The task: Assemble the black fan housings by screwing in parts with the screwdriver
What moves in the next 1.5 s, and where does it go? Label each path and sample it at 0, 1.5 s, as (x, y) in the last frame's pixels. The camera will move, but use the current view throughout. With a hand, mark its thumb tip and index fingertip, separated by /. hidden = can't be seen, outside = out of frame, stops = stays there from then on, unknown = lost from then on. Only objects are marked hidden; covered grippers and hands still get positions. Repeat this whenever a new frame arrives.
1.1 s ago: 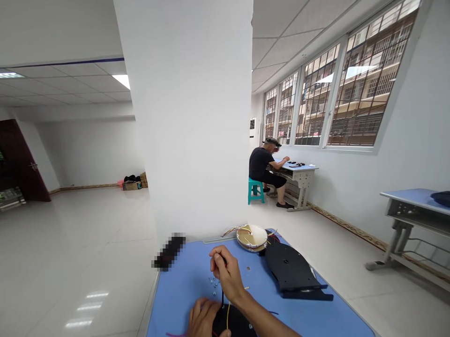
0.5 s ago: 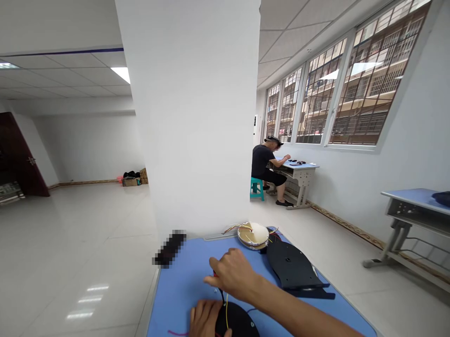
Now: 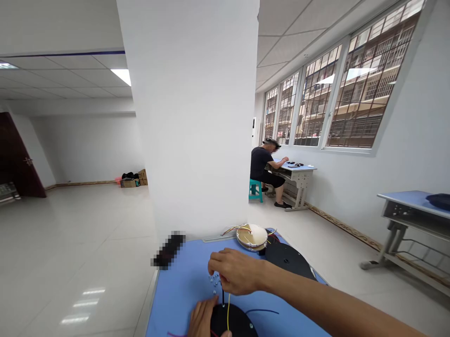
red-handled screwdriver: (223, 288) (222, 279)
right hand: (219, 279)/(211, 272) (215, 267)/(208, 257)

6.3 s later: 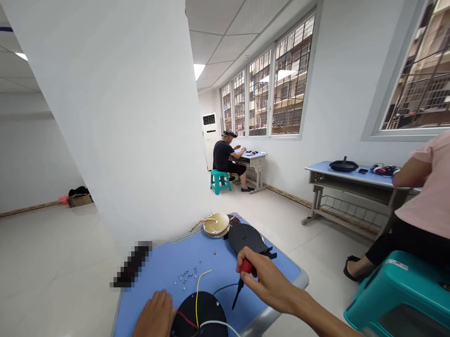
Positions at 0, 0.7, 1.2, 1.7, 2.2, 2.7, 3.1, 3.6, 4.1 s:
red-handled screwdriver: (241, 282) (220, 276) (216, 280) (215, 279) (216, 276) (216, 279) (214, 290) (208, 282) (212, 281)
left hand: (172, 302)/(173, 309) (204, 296)/(205, 290) (211, 318)/(218, 297) (212, 318)/(217, 297) (212, 316)/(217, 299) (211, 317)/(217, 299) (209, 309)/(217, 297) (211, 300)/(218, 290) (214, 300)/(221, 297)
right hand: (248, 275)/(241, 274) (224, 274)/(218, 270) (219, 283)/(211, 279) (218, 278)/(211, 276) (218, 277)/(212, 275) (213, 276)/(212, 271) (204, 276)/(202, 271) (202, 291)/(198, 274) (210, 280)/(200, 270)

